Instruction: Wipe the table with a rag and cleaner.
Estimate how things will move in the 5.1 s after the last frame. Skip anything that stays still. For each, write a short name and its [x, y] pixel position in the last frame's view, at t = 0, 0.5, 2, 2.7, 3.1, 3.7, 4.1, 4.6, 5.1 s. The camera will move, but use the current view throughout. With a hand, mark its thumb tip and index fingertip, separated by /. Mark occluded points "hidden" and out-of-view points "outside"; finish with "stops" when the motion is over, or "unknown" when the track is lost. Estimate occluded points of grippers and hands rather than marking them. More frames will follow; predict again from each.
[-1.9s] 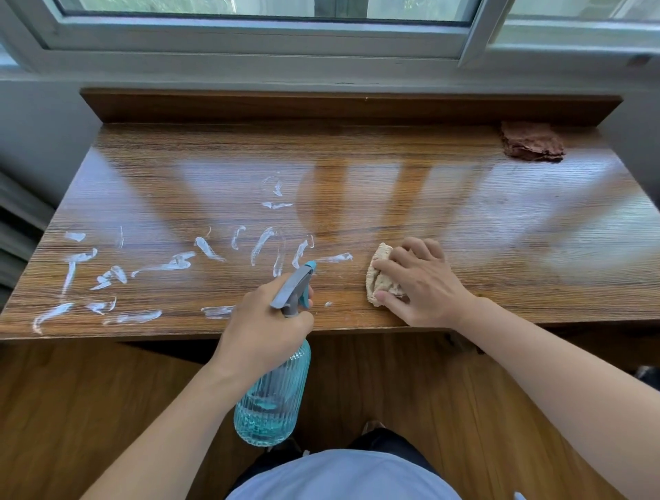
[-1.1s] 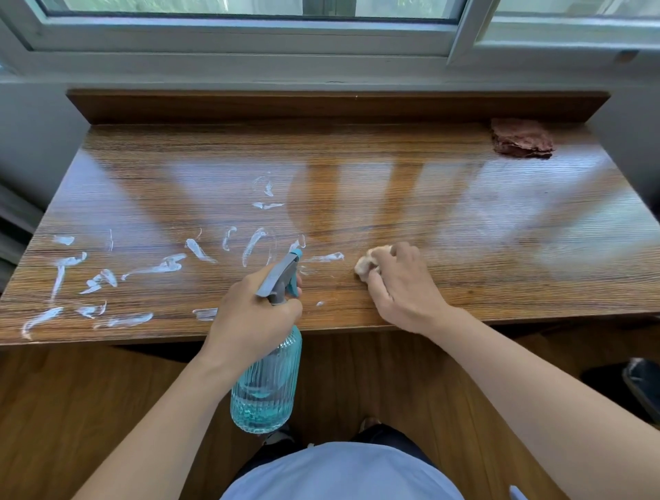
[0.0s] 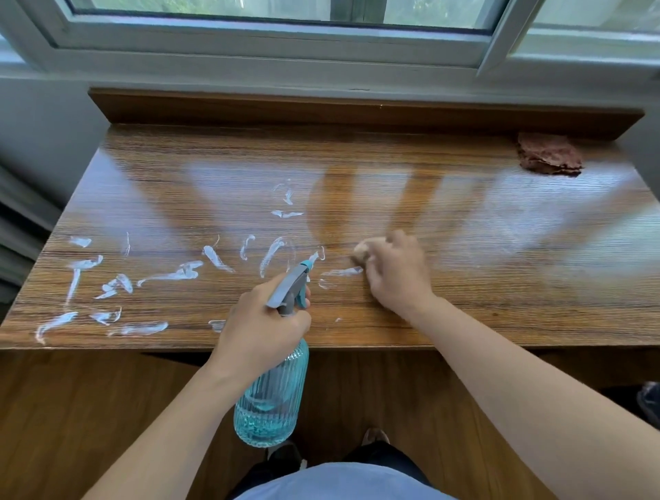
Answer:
turquoise spray bottle: [274, 379] [267, 376] [251, 375] [248, 400] [255, 378] [248, 364] [218, 360] [191, 339] [184, 335]
beige rag: [367, 250] [358, 255] [337, 258] [356, 261] [359, 264] [360, 264] [344, 210] [337, 227] [315, 255]
left hand: [299, 314]/[308, 303] [292, 309]/[300, 301] [272, 307]/[280, 299] [270, 327]/[262, 329] [257, 306]/[254, 309] [260, 295]/[252, 296] [241, 293]/[246, 285] [221, 276]/[230, 267] [215, 274]/[228, 265]
right hand: [372, 262]/[367, 253] [361, 264]/[357, 257] [340, 269]/[335, 260] [357, 270]/[353, 256] [363, 280]/[361, 261] [362, 279]/[360, 260] [348, 211]/[351, 201] [337, 233]/[337, 225] [312, 262]/[314, 244]

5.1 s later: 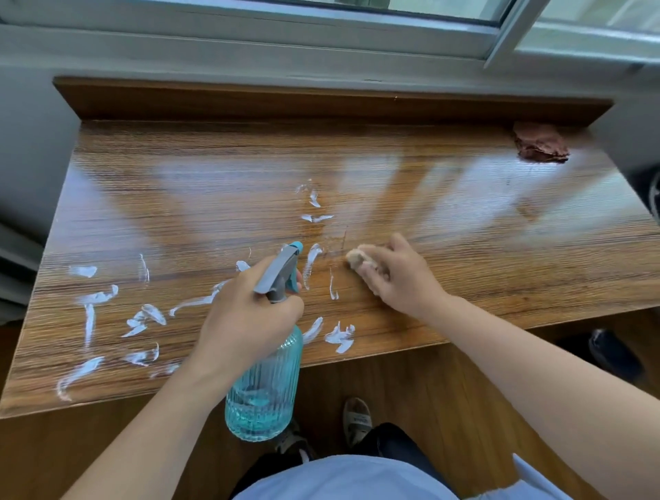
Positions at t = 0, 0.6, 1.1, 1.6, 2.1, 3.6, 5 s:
turquoise spray bottle: [267, 369] [296, 405] [276, 328] [242, 309] [230, 309] [243, 310] [249, 318]
beige rag: [361, 260] [365, 249] [358, 213] [320, 157] [328, 162] [334, 201] [339, 189]
left hand: [285, 297]/[297, 286] [293, 326]/[304, 315] [292, 268]/[282, 269] [260, 243]/[257, 241] [243, 249]/[250, 238] [257, 247]/[262, 236] [259, 255]/[273, 238]
right hand: [360, 268]/[356, 249] [369, 257]/[367, 247] [360, 219]/[359, 202] [320, 159]/[324, 158] [328, 164]/[332, 166] [343, 199]/[338, 191] [346, 206]/[340, 193]

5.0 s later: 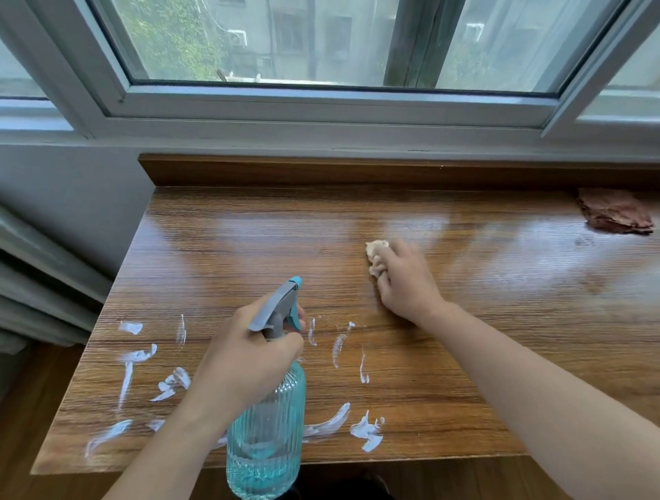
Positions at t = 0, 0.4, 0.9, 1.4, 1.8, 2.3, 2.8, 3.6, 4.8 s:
turquoise spray bottle: [268, 411] [264, 417] [261, 455] [253, 480] [233, 468] [239, 428] outside outside outside
beige rag: [378, 258] [379, 259] [352, 273] [325, 292] [332, 322] [356, 379] [412, 359] [419, 372] [342, 456]
left hand: [286, 339]/[301, 323] [282, 341]/[297, 325] [273, 375]/[289, 352] [263, 396]/[274, 376] [253, 383]/[262, 364] [271, 356]/[270, 350] [294, 470]/[292, 469] outside [247, 465]/[265, 453]
right hand: [385, 276]/[379, 261] [388, 268]/[379, 248] [361, 283]/[354, 270] [338, 303]/[322, 285] [352, 330]/[328, 320] [382, 394]/[348, 373] [429, 381]/[413, 347] [426, 376]/[419, 342] [336, 457]/[334, 423]

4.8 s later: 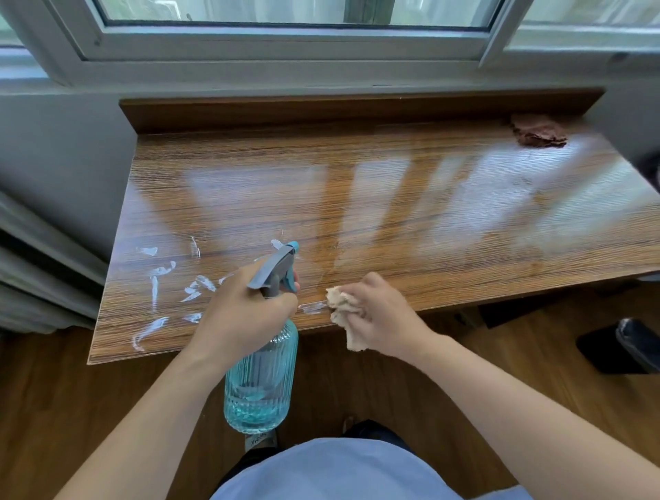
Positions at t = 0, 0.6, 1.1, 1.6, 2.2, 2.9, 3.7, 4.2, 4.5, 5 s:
turquoise spray bottle: [263, 361] [269, 371] [270, 368] [272, 367] [288, 343] [243, 377] [232, 386] [238, 375] [251, 361] [269, 363]
beige rag: [348, 313] [395, 262] [379, 273] [374, 281] [350, 290] [344, 259] [324, 248] [329, 228] [327, 283] [318, 217]
left hand: [283, 297]/[295, 289] [288, 307]/[302, 290] [289, 303]/[302, 287] [290, 305]/[292, 295] [305, 282]/[314, 271] [258, 307]/[269, 297] [252, 315]/[260, 304] [252, 301]/[253, 300] [259, 300]/[249, 300] [273, 303]/[268, 301]
right hand: [343, 313]/[339, 293] [388, 278]/[391, 244] [378, 272]/[376, 263] [366, 303]/[375, 271] [347, 305]/[350, 273] [347, 271]/[345, 252] [325, 259]/[326, 250] [333, 237]/[331, 234] [338, 299]/[324, 280] [324, 226]/[321, 217]

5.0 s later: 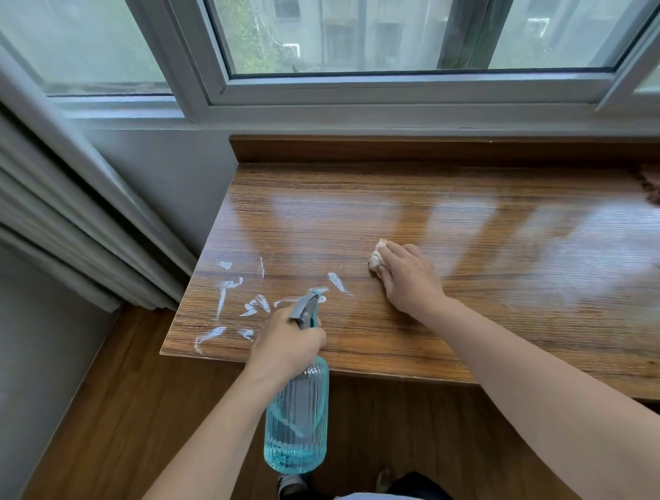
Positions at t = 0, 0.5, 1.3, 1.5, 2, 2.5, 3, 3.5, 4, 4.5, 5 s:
turquoise spray bottle: [299, 400] [306, 408] [253, 349] [259, 351] [261, 370] [262, 381] [262, 405] [276, 429] [273, 432] [256, 408] [242, 407]
beige rag: [378, 258] [384, 265] [351, 255] [338, 243] [336, 251] [337, 278] [345, 332] [361, 268] [337, 247] [326, 257] [305, 256]
left hand: [315, 339]/[310, 337] [315, 334]/[315, 332] [266, 292]/[274, 279] [268, 296]/[277, 283] [267, 311]/[276, 297] [269, 317]/[275, 306] [276, 338]/[281, 328] [291, 356]/[288, 357] [284, 355]/[280, 355] [263, 345]/[266, 333] [250, 343]/[253, 330]
right hand: [383, 268]/[382, 257] [385, 278]/[388, 276] [360, 265]/[357, 247] [347, 251]/[340, 241] [345, 260]/[342, 254] [349, 288]/[341, 277] [353, 349]/[339, 327] [362, 279]/[363, 263] [335, 251]/[338, 244] [321, 265]/[332, 263] [305, 262]/[309, 257]

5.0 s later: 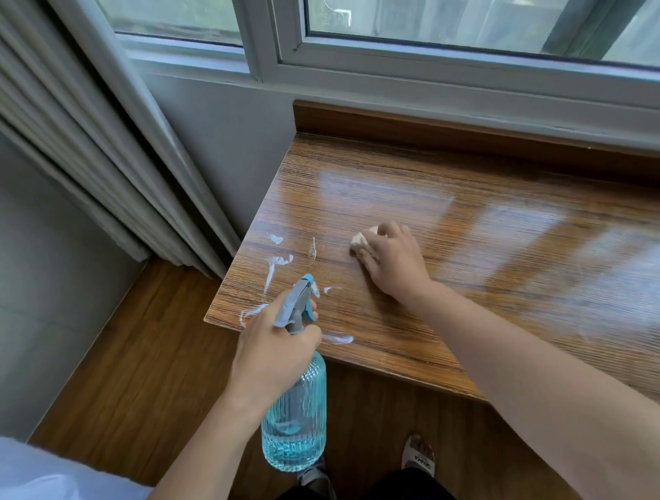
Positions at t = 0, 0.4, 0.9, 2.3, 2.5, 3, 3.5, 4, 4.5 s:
turquoise spray bottle: [296, 397] [282, 405] [274, 407] [249, 460] [261, 470] [282, 494] [239, 446] [221, 412] [215, 409]
beige rag: [363, 243] [348, 263] [347, 273] [404, 298] [406, 308] [407, 310] [333, 334] [314, 322] [337, 267]
left hand: [308, 331]/[314, 317] [295, 337]/[294, 332] [287, 337]/[289, 326] [286, 396]/[291, 383] [300, 396]/[301, 391] [316, 402]/[316, 395] [266, 378]/[272, 365] [249, 349]/[258, 331] [246, 346]/[250, 333]
right hand: [362, 250]/[366, 245] [345, 274]/[352, 269] [345, 284]/[346, 275] [397, 310]/[406, 293] [407, 322]/[409, 301] [407, 322]/[406, 296] [333, 354]/[332, 329] [312, 336]/[313, 315] [341, 276]/[346, 265]

